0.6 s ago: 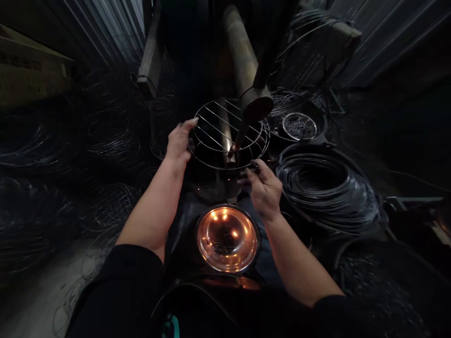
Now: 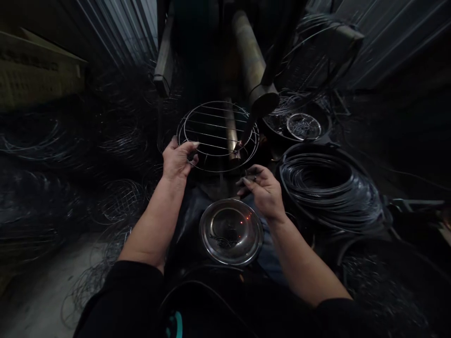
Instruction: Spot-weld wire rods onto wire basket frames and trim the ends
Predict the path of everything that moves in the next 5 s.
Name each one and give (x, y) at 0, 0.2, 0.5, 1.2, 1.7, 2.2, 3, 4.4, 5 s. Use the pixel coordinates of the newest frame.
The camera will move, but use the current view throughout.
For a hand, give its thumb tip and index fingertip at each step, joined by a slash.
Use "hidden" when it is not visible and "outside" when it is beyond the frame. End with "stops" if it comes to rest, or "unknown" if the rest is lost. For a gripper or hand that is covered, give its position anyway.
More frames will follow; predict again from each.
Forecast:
round wire basket frame: (218, 136) (229, 140) (233, 136) (232, 130) (231, 130) (230, 132) (231, 133) (229, 132) (229, 138)
short wire rods: (245, 177) (245, 166) (238, 164) (242, 153) (242, 148) (241, 152) (243, 153) (259, 200) (250, 210)
left hand: (199, 143)/(187, 137) (207, 147)/(193, 139) (214, 147)/(198, 136) (213, 140)/(198, 132) (212, 136)/(195, 129) (211, 136)/(195, 129) (211, 136)/(195, 128) (206, 132)/(196, 120) (206, 145)/(190, 134)
right hand: (243, 178)/(247, 172) (245, 170)/(246, 166) (237, 166)/(236, 165) (243, 154)/(243, 153) (242, 149)/(242, 148) (241, 153)/(241, 152) (242, 153)/(244, 152) (258, 200)/(261, 191) (249, 212)/(255, 208)

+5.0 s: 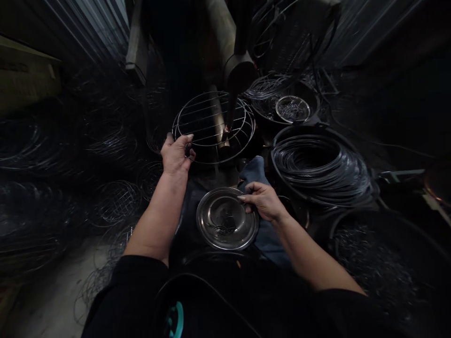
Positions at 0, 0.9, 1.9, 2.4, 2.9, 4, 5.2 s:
round wire basket frame: (214, 127) (215, 130) (211, 124) (214, 120) (213, 118) hidden (210, 118)
short wire rods: (240, 195) (266, 197) (227, 146) (227, 142) (226, 140) (240, 143) (224, 141)
left hand: (191, 136)/(175, 127) (194, 140)/(180, 135) (195, 134)/(175, 125) (195, 130)/(175, 122) (193, 127)/(173, 119) unknown
right hand: (239, 197)/(246, 194) (262, 198)/(267, 198) (229, 147)/(227, 145) (227, 146)/(228, 146) (227, 143)/(228, 144) (238, 145)/(239, 143) (225, 145)/(225, 145)

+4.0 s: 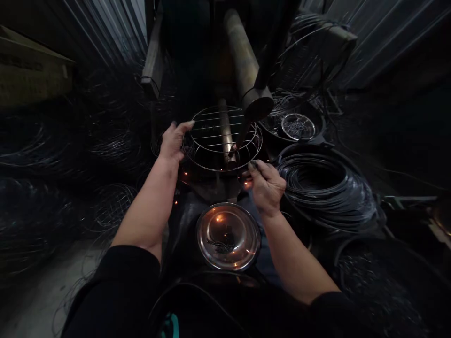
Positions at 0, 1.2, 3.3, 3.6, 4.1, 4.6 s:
short wire rods: (250, 163) (233, 158) hidden hidden hidden hidden
right hand: (248, 165)/(248, 162) (234, 163)/(234, 162) (222, 247)/(220, 247) (228, 247)/(223, 250) (231, 172)/(228, 169) (231, 162)/(229, 159)

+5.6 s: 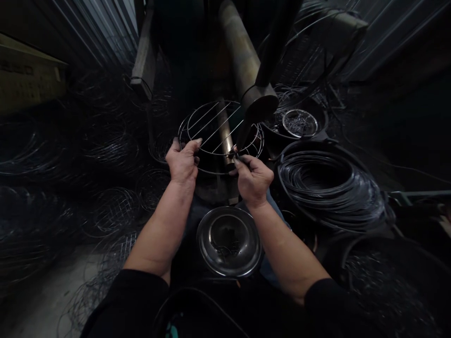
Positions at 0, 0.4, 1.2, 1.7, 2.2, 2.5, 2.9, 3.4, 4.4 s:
round wire basket frame: (221, 136) (219, 137) (220, 137) (220, 139) (220, 141) (212, 147) (209, 147) (221, 144) (220, 136)
short wire rod: hidden hidden hidden hidden hidden hidden (241, 195) (236, 170) (236, 157)
left hand: (200, 139)/(186, 136) (201, 138)/(185, 132) (200, 140)/(183, 135) (201, 141)/(185, 138) (188, 128)/(178, 121) (188, 149)/(177, 145) (186, 152)/(172, 142) (202, 154)/(187, 152) (200, 144)/(184, 146)
right hand: (237, 160)/(236, 158) (237, 160)/(235, 158) (237, 161)/(236, 160) (237, 156)/(236, 157) (224, 254)/(223, 257) (237, 241)/(228, 240) (240, 197)/(237, 191) (237, 173)/(234, 170) (238, 161)/(236, 159)

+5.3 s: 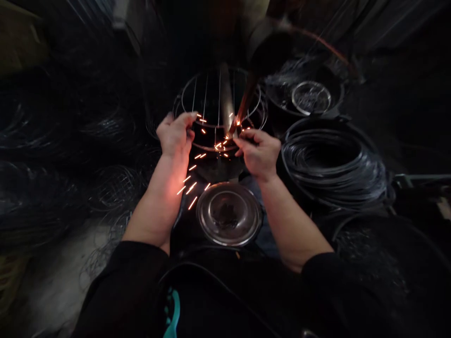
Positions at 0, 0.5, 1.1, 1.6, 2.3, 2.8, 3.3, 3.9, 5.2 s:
short wire rods: hidden hidden (229, 211) (250, 201) (272, 188) (264, 172) (237, 138) (237, 135) (247, 144)
left hand: (196, 112)/(182, 118) (193, 106)/(181, 115) (182, 98)/(174, 110) (188, 103)/(174, 107) (191, 110)/(181, 109) (193, 118)/(178, 118) (198, 118)/(185, 116) (196, 113)/(184, 112) (185, 97)/(174, 97)
right hand: (235, 136)/(235, 136) (226, 230)/(227, 233) (226, 216)/(225, 211) (246, 202)/(246, 197) (266, 189)/(272, 187) (262, 174)/(260, 171) (238, 140)/(237, 139) (238, 140)/(238, 140) (246, 144)/(258, 144)

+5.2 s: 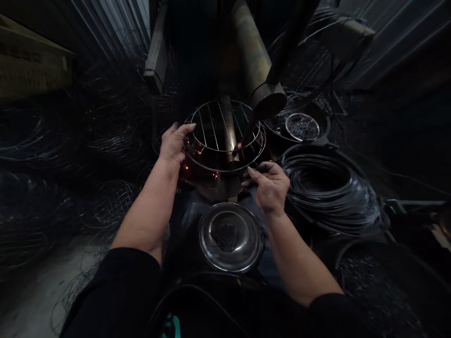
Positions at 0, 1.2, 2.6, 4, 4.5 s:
round wire basket frame: (224, 135) (230, 153) (226, 135) (229, 129) (227, 129)
short wire rods: (250, 168) (243, 197) (238, 160) (240, 158) (240, 155)
left hand: (196, 125)/(186, 123) (210, 157)/(196, 156) (206, 141)/(192, 140) (210, 137)/(194, 136) (210, 135)/(194, 136)
right hand: (250, 168)/(260, 168) (242, 197)/(249, 191) (239, 162)/(239, 161) (241, 161)/(242, 162) (243, 157)/(244, 157)

